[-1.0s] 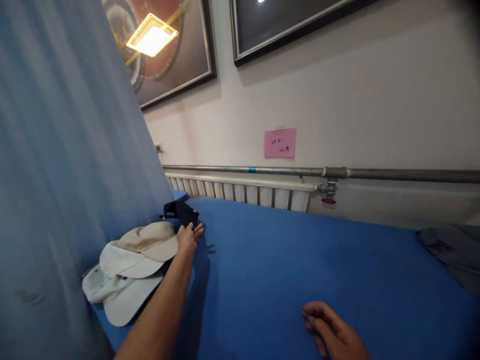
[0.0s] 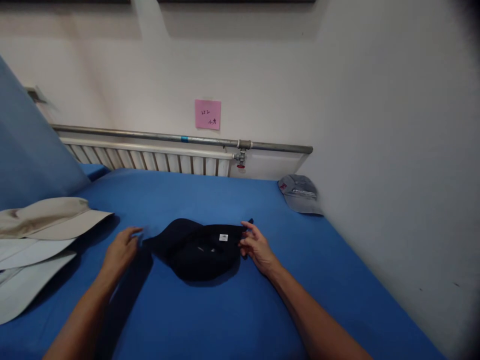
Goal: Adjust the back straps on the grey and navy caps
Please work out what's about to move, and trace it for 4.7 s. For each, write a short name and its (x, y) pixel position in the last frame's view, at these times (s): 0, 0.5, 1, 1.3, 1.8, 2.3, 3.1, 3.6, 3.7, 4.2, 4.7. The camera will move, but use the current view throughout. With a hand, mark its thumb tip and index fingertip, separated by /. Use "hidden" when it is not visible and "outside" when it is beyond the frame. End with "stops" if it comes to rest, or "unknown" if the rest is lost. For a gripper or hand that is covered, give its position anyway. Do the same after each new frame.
navy cap: (199, 250) (194, 256) (169, 309) (159, 318) (146, 318) (135, 318) (138, 333) (135, 339) (135, 336) (142, 325) (147, 321)
left hand: (144, 235)/(147, 232) (208, 280)/(205, 272) (144, 329)/(151, 325) (109, 347)/(119, 352) (107, 358)/(112, 359) (87, 351)/(103, 334) (83, 356)/(94, 343) outside outside outside/(94, 359) outside/(92, 358)
right hand: (242, 240)/(240, 224) (241, 248)/(238, 244) outside (279, 349)/(274, 352) outside outside outside outside outside outside outside

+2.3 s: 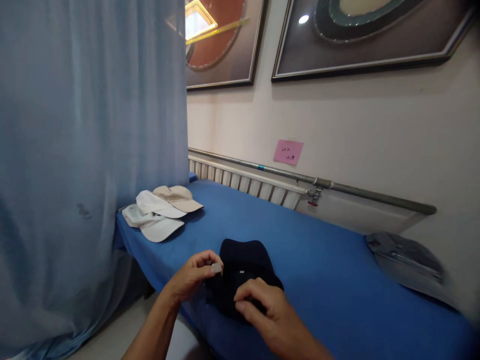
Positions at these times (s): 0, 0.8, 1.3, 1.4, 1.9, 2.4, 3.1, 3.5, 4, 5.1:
navy cap: (243, 268) (244, 278) (243, 279) (243, 278) (242, 277) (242, 278) (244, 278) stops
left hand: (220, 269)/(220, 268) (215, 272)/(215, 271) (213, 278)/(213, 278) (213, 280)/(213, 280) (212, 284)/(211, 281) (212, 284)/(207, 281) (213, 285)/(209, 282) (214, 285)/(210, 282) (217, 284)/(217, 280) (229, 295)/(229, 283)
right hand: (241, 302)/(237, 310) (239, 347)/(221, 338) (242, 313)/(228, 307) (241, 302)/(231, 297) (225, 291)/(225, 294) (226, 285)/(226, 292) (227, 287)/(229, 294) (228, 288)/(229, 295) (227, 288)/(228, 295) (238, 301)/(235, 286)

